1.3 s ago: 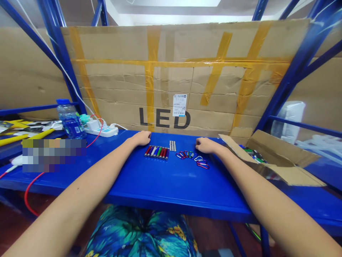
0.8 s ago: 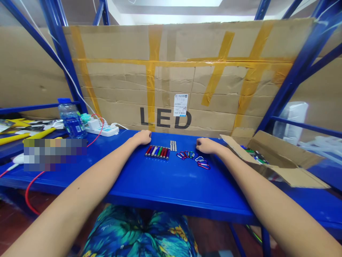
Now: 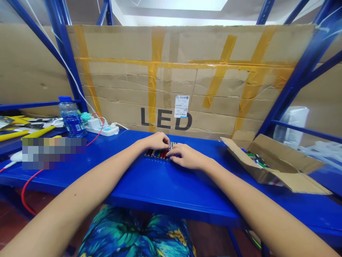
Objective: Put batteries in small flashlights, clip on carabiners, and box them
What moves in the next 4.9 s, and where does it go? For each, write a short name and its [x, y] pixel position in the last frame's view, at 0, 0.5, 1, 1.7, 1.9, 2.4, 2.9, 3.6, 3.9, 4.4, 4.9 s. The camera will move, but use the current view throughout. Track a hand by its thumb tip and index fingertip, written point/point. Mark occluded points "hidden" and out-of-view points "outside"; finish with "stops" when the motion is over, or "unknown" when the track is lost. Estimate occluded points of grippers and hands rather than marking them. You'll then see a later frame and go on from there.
blue mini flashlight body: [168, 155] [168, 156] [173, 164] [175, 164] [174, 164] [188, 142] [189, 142] [189, 142] [188, 144] [188, 144] [188, 140]
left hand: [167, 147]/[169, 149] [169, 149]/[169, 151] [170, 142]/[171, 144] [164, 138]/[165, 140] [169, 139]/[170, 141] [167, 139]/[174, 141] [171, 141]/[177, 143] [160, 139]/[166, 141] [159, 141]/[160, 140] [159, 142]/[158, 142] [177, 133]/[179, 133]
right hand: [172, 158]/[165, 158] [173, 161]/[166, 164] [174, 170]/[175, 172] [175, 171]/[180, 167] [181, 169]/[180, 167] [189, 147]/[186, 144] [190, 147]/[187, 144] [190, 147]/[188, 145] [188, 149]/[189, 146] [187, 148]/[185, 145] [186, 145]/[185, 144]

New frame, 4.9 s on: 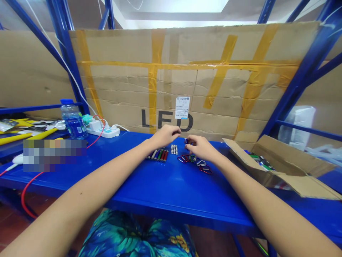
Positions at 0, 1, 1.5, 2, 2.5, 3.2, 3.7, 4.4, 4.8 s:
silver button battery: [164, 143] [164, 143] [164, 143] [164, 143] hidden hidden [164, 142] [186, 139] hidden
left hand: [178, 134]/[180, 135] [169, 133]/[173, 135] [161, 143]/[161, 144] [155, 144]/[156, 144] [175, 138]/[176, 139] [177, 137]/[180, 138] [162, 142]/[164, 145] [184, 140]/[186, 141] [184, 141]/[187, 143]

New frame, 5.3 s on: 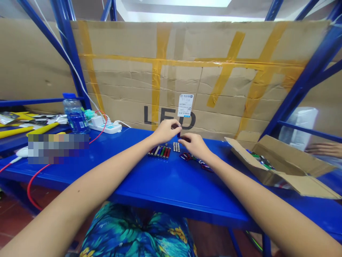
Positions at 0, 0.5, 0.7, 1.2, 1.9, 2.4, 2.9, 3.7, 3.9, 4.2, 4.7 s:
blue mini flashlight body: [179, 131] [162, 119] [168, 121] [186, 135] [186, 138] [189, 136] [189, 137] [191, 137] [189, 138] [190, 138] [191, 135]
blue flashlight end cap: hidden [167, 142] [178, 133] [191, 135] [191, 138] [193, 136] [193, 137] [194, 137] [193, 139] [193, 139] [194, 136]
left hand: [181, 128]/[181, 130] [165, 119]/[166, 119] [171, 124]/[170, 121] [188, 139]/[188, 137] [188, 141]/[189, 139] [190, 137]/[189, 140] [191, 139]/[194, 138] [191, 137]/[193, 139] [191, 140]/[191, 140] [190, 140]/[191, 140] [191, 135]/[192, 137]
right hand: [180, 140]/[178, 142] [166, 143]/[166, 144] [177, 133]/[177, 135] [190, 132]/[193, 134] [190, 140]/[194, 147] [193, 138]/[197, 143] [193, 138]/[197, 145] [194, 137]/[198, 144] [193, 140]/[196, 146] [194, 138]/[198, 146] [193, 136]/[197, 143]

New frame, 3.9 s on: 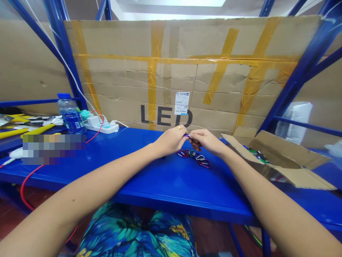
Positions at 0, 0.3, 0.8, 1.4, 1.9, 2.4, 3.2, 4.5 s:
blue flashlight end cap: [189, 136] [190, 135] [190, 133] [190, 136] [190, 134] [189, 137] [189, 135] [203, 127]
right hand: [189, 136]/[193, 142] [190, 134]/[195, 142] [189, 133]/[193, 140] [190, 136]/[193, 141] [189, 135]/[193, 141] [189, 136]/[193, 143] [188, 134]/[192, 141] [203, 126]/[209, 135]

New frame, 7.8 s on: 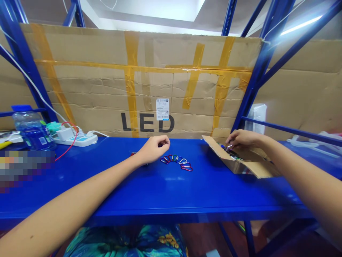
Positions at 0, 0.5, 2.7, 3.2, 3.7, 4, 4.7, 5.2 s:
purple flashlight end cap: hidden hidden hidden hidden hidden [229, 147] [212, 133] [168, 138]
right hand: [228, 146]/[227, 145] [229, 149]/[220, 142] [229, 155]/[222, 155] [228, 147]/[228, 146] [227, 146]/[229, 148] [228, 146]/[229, 144] [209, 130]/[211, 130] [168, 134]/[172, 134]

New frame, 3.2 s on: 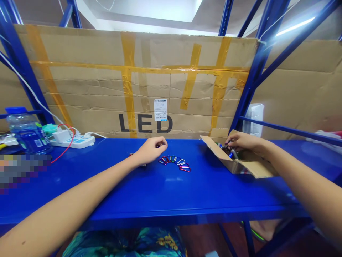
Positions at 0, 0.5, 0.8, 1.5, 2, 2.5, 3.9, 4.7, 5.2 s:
blue mini flashlight body: [159, 145] [158, 145] [159, 145] [161, 145] [159, 140] [160, 140] [157, 138] [158, 138] [159, 142]
purple flashlight end cap: hidden hidden [227, 147] [210, 133] [166, 139] [169, 141] [165, 140] [165, 141] [165, 146]
left hand: [166, 147]/[167, 149] [166, 147]/[166, 149] [166, 147]/[167, 149] [170, 147]/[168, 148] [167, 142]/[166, 143] [169, 144]/[168, 140] [164, 139]/[162, 139] [163, 138]/[164, 139] [165, 143]/[165, 144]
right hand: [226, 147]/[226, 146] [225, 146]/[228, 148] [226, 146]/[227, 144] [207, 130]/[209, 130] [165, 135]/[169, 134] [168, 138]/[168, 137] [164, 143]/[167, 142] [164, 140]/[166, 141] [166, 145]/[166, 146]

